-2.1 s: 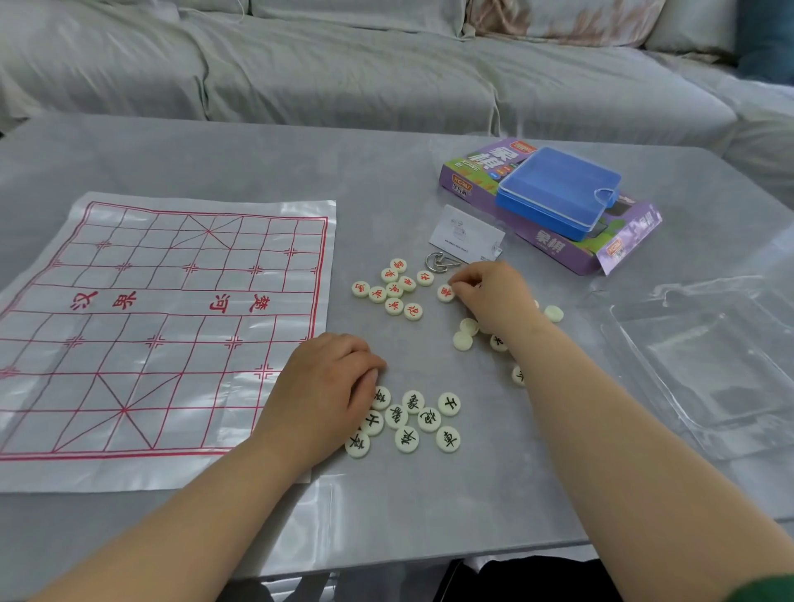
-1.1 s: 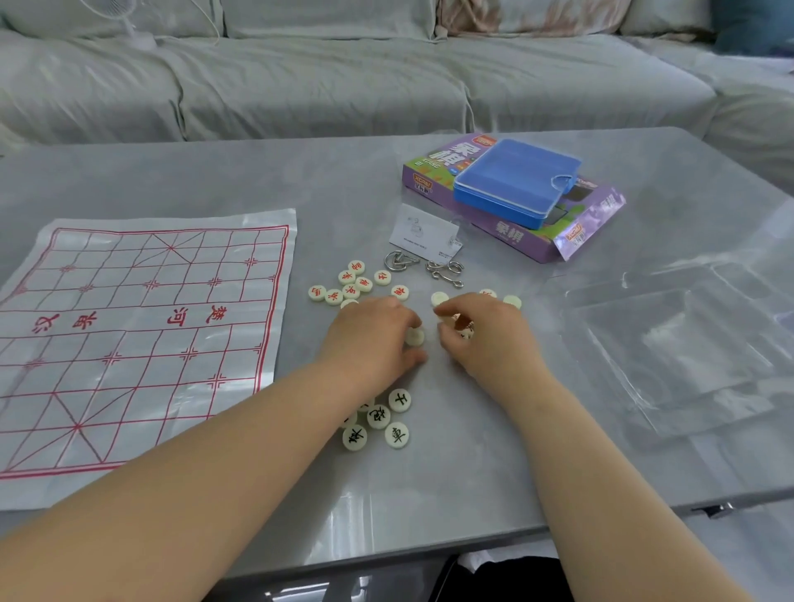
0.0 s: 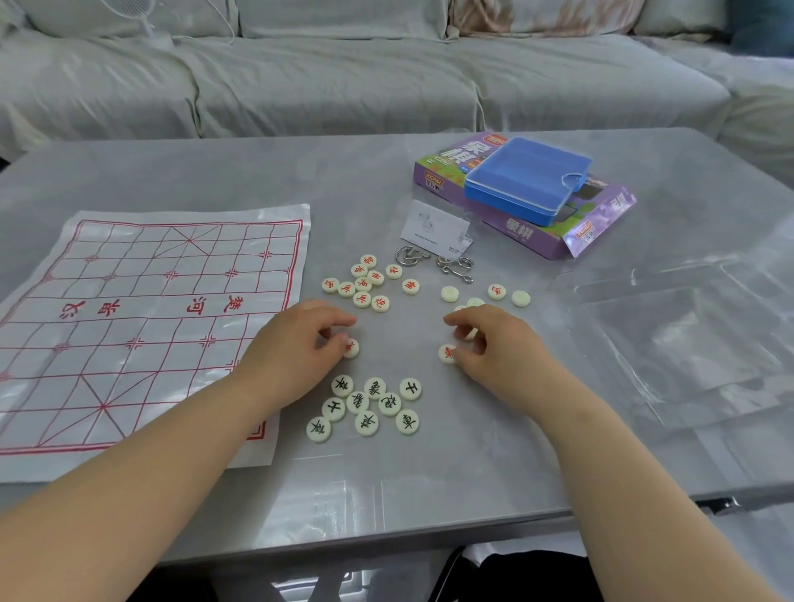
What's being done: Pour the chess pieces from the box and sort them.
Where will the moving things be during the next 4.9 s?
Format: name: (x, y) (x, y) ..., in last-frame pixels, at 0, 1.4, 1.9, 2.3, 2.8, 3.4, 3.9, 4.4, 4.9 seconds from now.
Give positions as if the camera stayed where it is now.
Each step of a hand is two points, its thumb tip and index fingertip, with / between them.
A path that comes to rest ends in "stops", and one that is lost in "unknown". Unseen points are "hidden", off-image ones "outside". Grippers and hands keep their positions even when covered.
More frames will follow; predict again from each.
black soldier chess piece: (482, 367) (482, 367) (436, 364) (359, 371) hidden hidden hidden hidden hidden
black chariot chess piece: hidden (464, 331) (464, 331) (464, 331) (376, 349) hidden hidden hidden hidden
black soldier chess piece: hidden (482, 321) (482, 321) (465, 326) (397, 364) (392, 377) stops
red-marked chess piece: (350, 349) (378, 295) (378, 295) (378, 295) (378, 295) (378, 295) hidden hidden hidden
red-marked chess piece: (448, 354) (489, 336) (488, 336) (484, 338) (478, 340) (472, 342) (448, 366) stops
red-marked chess piece: hidden (455, 311) (455, 311) (455, 311) (455, 311) (455, 311) (455, 311) (450, 311) (398, 348)
red-marked chess piece: hidden hidden hidden hidden (521, 358) (521, 358) (521, 358) (511, 350) (483, 341)
left hand: (344, 326)/(356, 311) (456, 359)/(464, 336) (455, 355)/(459, 334) (369, 365)/(381, 352) (380, 395)/(376, 372) (403, 384)/(414, 320) (445, 308)/(459, 284) (460, 304)/(461, 289) (409, 346)/(414, 330)
right hand: (449, 340)/(434, 314) (505, 356)/(497, 341) (485, 332)/(485, 312) (448, 328)/(453, 306) (390, 368)/(384, 354) (464, 331)/(459, 319) (511, 345)/(505, 314) (504, 340)/(499, 331) (490, 323)/(479, 333)

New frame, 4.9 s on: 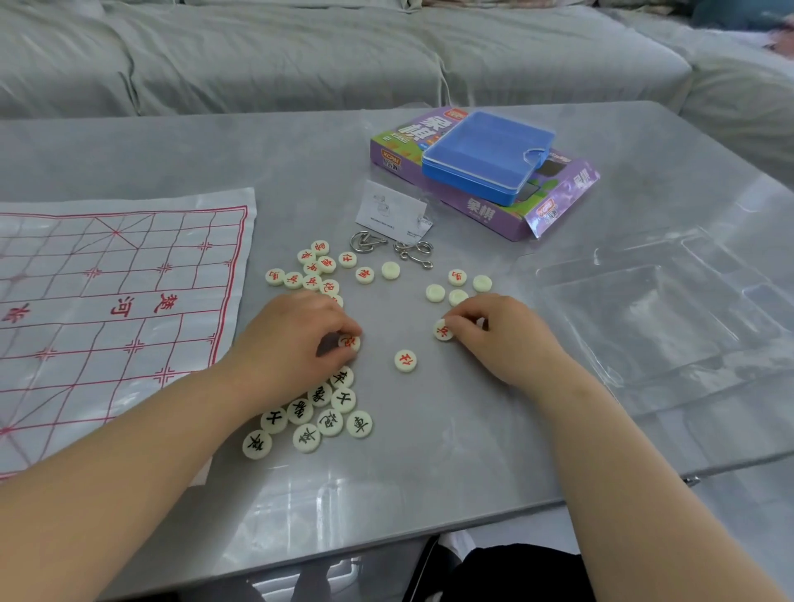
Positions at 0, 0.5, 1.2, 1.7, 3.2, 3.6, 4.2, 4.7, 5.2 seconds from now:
black cannon chess piece: (483, 283) (483, 283) (483, 283) (483, 283) (483, 283) (483, 283) (483, 283) (480, 288) (472, 304)
black general chess piece: (435, 293) (435, 293) (435, 293) (433, 292) (431, 326) (429, 331) (365, 388) stops
black horse chess piece: (391, 269) (391, 269) (392, 269) (393, 269) (383, 317) (375, 331) (293, 340) (303, 364) (303, 364)
red-marked chess piece: (406, 360) (406, 360) (354, 317) stops
red-marked chess piece: (350, 343) (342, 330) (351, 287) hidden hidden hidden (355, 289) stops
red-marked chess piece: (443, 330) (441, 337) (374, 296) (393, 291) stops
left hand: (362, 340)/(369, 322) (353, 318)/(360, 304) (360, 285)/(361, 269) (397, 256)/(395, 256) (393, 311)/(388, 281) (392, 325)/(388, 303) (303, 336)/(314, 318) (330, 306)/(342, 299) (466, 292)/(455, 262)
right hand: (449, 311)/(439, 322) (423, 356)/(421, 308) (368, 290)/(361, 273) (425, 287)/(422, 273) (461, 296)/(459, 274) (419, 329)/(411, 307) (402, 332)/(391, 312) (459, 286)/(464, 270) (459, 307)/(466, 287)

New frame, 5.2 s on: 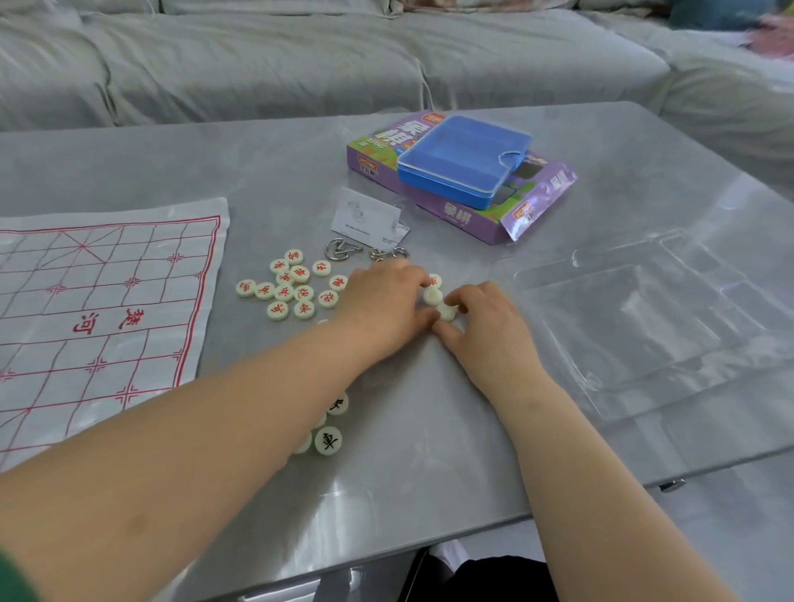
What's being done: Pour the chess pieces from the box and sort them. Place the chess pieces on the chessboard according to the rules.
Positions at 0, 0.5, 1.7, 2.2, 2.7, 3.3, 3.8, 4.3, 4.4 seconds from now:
black cannon chess piece: (448, 310) hidden (436, 355) (437, 356) (359, 400) stops
black horse chess piece: (432, 295) (432, 295) hidden (348, 360) (339, 367) (327, 378) stops
red-marked chess piece: (434, 281) (434, 281) (434, 281) (434, 281) (434, 281) (403, 286) (377, 291) stops
left hand: (441, 299)/(431, 268) (444, 288)/(438, 266) (406, 286)/(404, 272) (347, 334)/(365, 327) (329, 390)/(357, 351) (273, 396)/(273, 368) (114, 426)/(139, 397) (128, 476)/(152, 496) (129, 486)/(166, 486)
right hand: (434, 314)/(442, 293) (453, 287)/(455, 294) (444, 313)/(433, 308) (433, 331)/(424, 327) (350, 377)/(340, 355) (356, 302)/(356, 257) (273, 290)/(271, 260) (340, 415)/(308, 369) (343, 406)/(308, 361)

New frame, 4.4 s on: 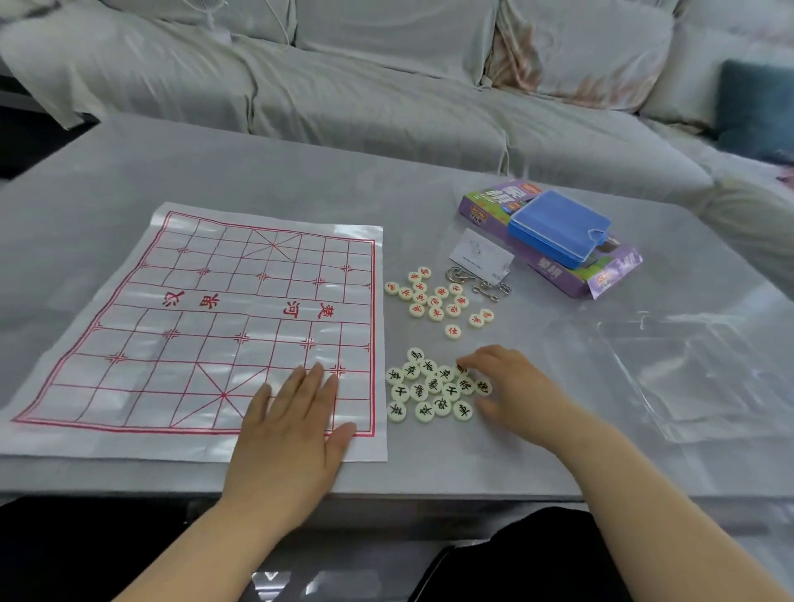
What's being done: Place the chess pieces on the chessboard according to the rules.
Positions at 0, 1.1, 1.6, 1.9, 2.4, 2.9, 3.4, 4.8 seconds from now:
black advisor chess piece: (399, 392) (399, 392) (399, 392) (399, 392) (399, 392) (399, 392) (399, 392) (400, 409)
black soldier chess piece: (395, 375) (395, 375) (395, 375) (399, 375) (405, 374) (406, 371) (287, 371) (250, 376)
black cannon chess piece: (483, 386) hidden hidden (481, 390) (475, 379) (470, 368) hidden hidden
black general chess piece: (465, 385) (327, 352) (301, 362) stops
black horse chess piece: (463, 369) (322, 343) (298, 348) stops
left hand: (348, 405)/(326, 421) (263, 376)/(255, 341) (317, 388)/(319, 390) (424, 394)/(437, 351) (433, 365)/(420, 337) (419, 358)/(419, 332) (317, 370)/(315, 337) (429, 411)/(426, 376)
right hand: (474, 390)/(445, 353) (312, 362)/(300, 340) (427, 365)/(416, 331) (462, 392)/(448, 356) (444, 366)/(424, 344) (468, 359)/(453, 339) (446, 367)/(429, 351) (446, 388)/(432, 371)

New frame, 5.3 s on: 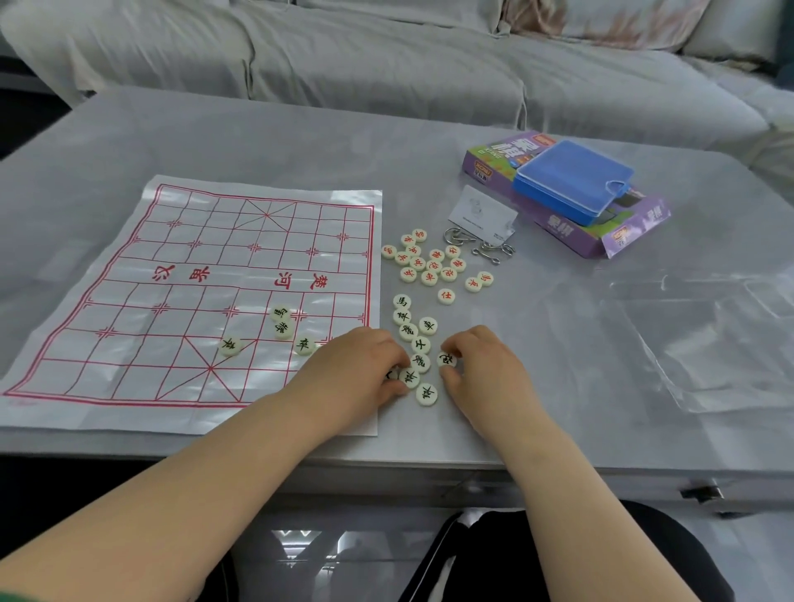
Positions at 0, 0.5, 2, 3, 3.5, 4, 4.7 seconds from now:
black advisor chess piece: (391, 374) (363, 358) (240, 369) stops
black chariot chess piece: (409, 377) (389, 353) (262, 364) stops
black soldier chess piece: (427, 393) (427, 393) (375, 370) (181, 339) stops
black cannon chess piece: (447, 360) (445, 343) (442, 336) (364, 348) (320, 354) stops
black soldier chess piece: (402, 317) (402, 317) (402, 317) (402, 317) hidden hidden (389, 325)
black elephant chess piece: (419, 362) (419, 362) (419, 362) hidden hidden (432, 348) (439, 352)
black elephant chess piece: (408, 331) (408, 331) (408, 331) hidden hidden hidden (391, 319)
left hand: (421, 366)/(423, 340) (396, 340)/(395, 318) (388, 363)/(391, 338) (187, 333)/(192, 307) (236, 332)/(244, 288) (398, 318)/(430, 290) (399, 319)/(400, 316)
right hand: (442, 350)/(438, 335) (441, 338)/(437, 320) (428, 330)/(414, 300) (289, 313)/(290, 307) (334, 330)/(335, 286) (411, 332)/(416, 318) (423, 332)/(424, 320)

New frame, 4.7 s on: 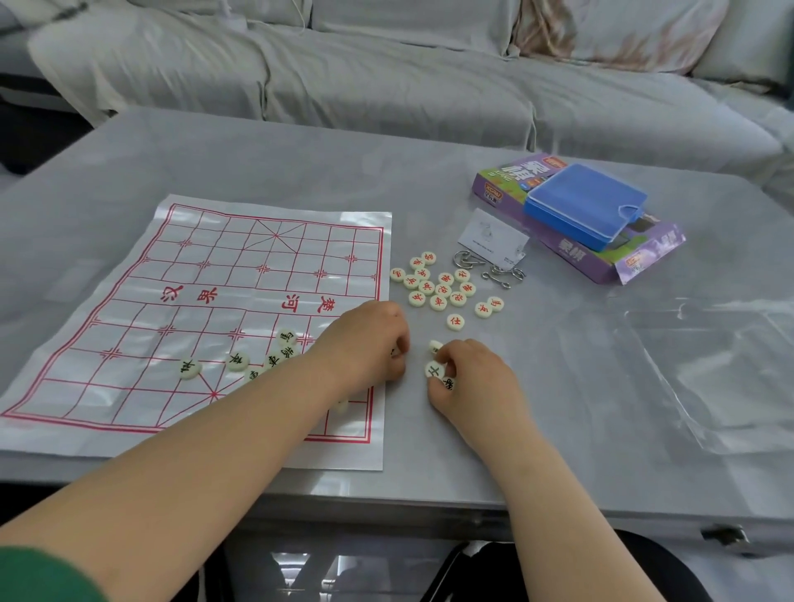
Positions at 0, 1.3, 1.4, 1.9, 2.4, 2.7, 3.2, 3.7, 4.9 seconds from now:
black advisor chess piece: (434, 370) (432, 360) (423, 360) (304, 363) hidden hidden hidden hidden hidden
black soldier chess piece: (396, 351) (349, 326) (311, 343) (258, 370) hidden hidden hidden hidden hidden
black horse chess piece: (377, 335) (377, 335) (377, 335) (366, 342) (356, 347) (359, 344) (227, 361) hidden hidden
black elephant chess piece: (448, 382) (447, 375) (428, 375) (325, 375) stops
left hand: (407, 345)/(408, 342) (349, 319)/(362, 312) (312, 341)/(320, 338) (256, 378)/(256, 370) (377, 338)/(378, 311) (381, 328)/(389, 309) (249, 364)/(259, 326) (270, 355)/(278, 327) (426, 296)/(425, 276)
right hand: (431, 360)/(432, 347) (430, 353)/(429, 336) (421, 354)/(418, 336) (296, 364)/(295, 330) (416, 336)/(406, 320) (425, 330)/(413, 310) (316, 356)/(315, 344) (393, 321)/(381, 307) (461, 300)/(471, 295)

